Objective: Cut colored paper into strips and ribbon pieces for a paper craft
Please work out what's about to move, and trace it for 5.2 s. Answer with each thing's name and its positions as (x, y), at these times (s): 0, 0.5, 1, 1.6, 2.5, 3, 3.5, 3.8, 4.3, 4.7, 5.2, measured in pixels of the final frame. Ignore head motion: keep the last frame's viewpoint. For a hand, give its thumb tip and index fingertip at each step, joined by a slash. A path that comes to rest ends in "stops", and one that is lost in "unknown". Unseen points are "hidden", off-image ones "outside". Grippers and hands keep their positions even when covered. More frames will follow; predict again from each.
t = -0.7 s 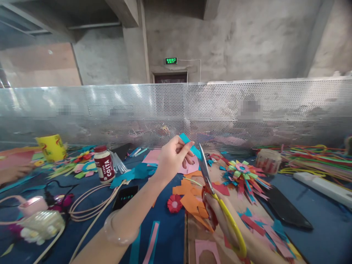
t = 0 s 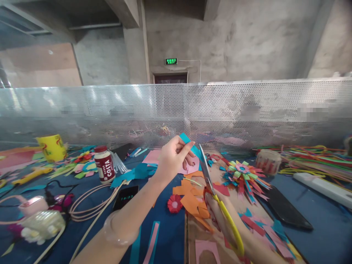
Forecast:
scissors with yellow and red handles: (213, 195) (212, 195) (207, 194) (208, 197) (207, 200) stops
blue paper strip: (191, 146) (189, 143) (169, 138) (179, 151) (182, 155) stops
left hand: (193, 143)/(188, 150) (189, 138)/(185, 145) (169, 138)/(168, 135) (177, 150)/(178, 149) (181, 154)/(183, 154) stops
right hand: (202, 190)/(197, 196) (202, 198)/(201, 199) (201, 202)/(202, 204) (200, 199)/(207, 211) (200, 201)/(208, 211) (199, 198)/(202, 208) (197, 200)/(195, 198) (201, 202)/(199, 196) (200, 205)/(198, 198) stops

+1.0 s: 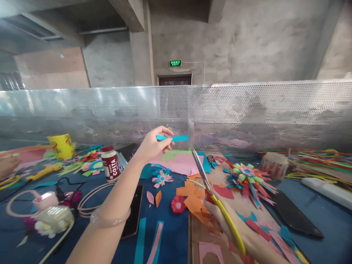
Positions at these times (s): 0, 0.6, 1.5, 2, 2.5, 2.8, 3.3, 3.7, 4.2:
scissors with yellow and red handles: (212, 195) (213, 198) (212, 201) stops
blue paper strip: (174, 139) (184, 152) (187, 156) stops
left hand: (174, 139)/(173, 136) (182, 151)/(183, 150) (186, 155)/(188, 155) stops
right hand: (205, 203)/(206, 206) (204, 200)/(211, 213) (204, 202)/(212, 212) (204, 199)/(206, 209) (201, 201)/(199, 199) (205, 204)/(203, 197) stops

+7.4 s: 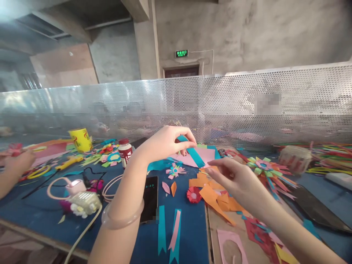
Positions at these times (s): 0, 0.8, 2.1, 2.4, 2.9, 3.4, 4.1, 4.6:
blue paper strip: (193, 153) (186, 154) (192, 242) stops
left hand: (195, 145)/(193, 148) (192, 152)/(190, 145) (164, 250)/(171, 233) (162, 252)/(171, 233) (162, 250)/(173, 227) outside/(179, 254) outside/(178, 250) outside/(179, 252)
right hand: (208, 170)/(207, 169) (246, 210)/(255, 213) (189, 213)/(190, 212) (193, 240)/(185, 231) (193, 244)/(183, 228) (185, 239)/(174, 234) (184, 233)/(174, 228) (187, 227)/(176, 223)

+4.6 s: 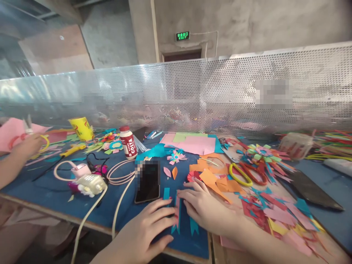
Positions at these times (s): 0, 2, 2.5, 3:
yellow hot glue gun: (73, 150) (73, 150) (73, 150) (59, 101)
right hand: (187, 203)/(176, 200) (192, 198)/(184, 185) unknown

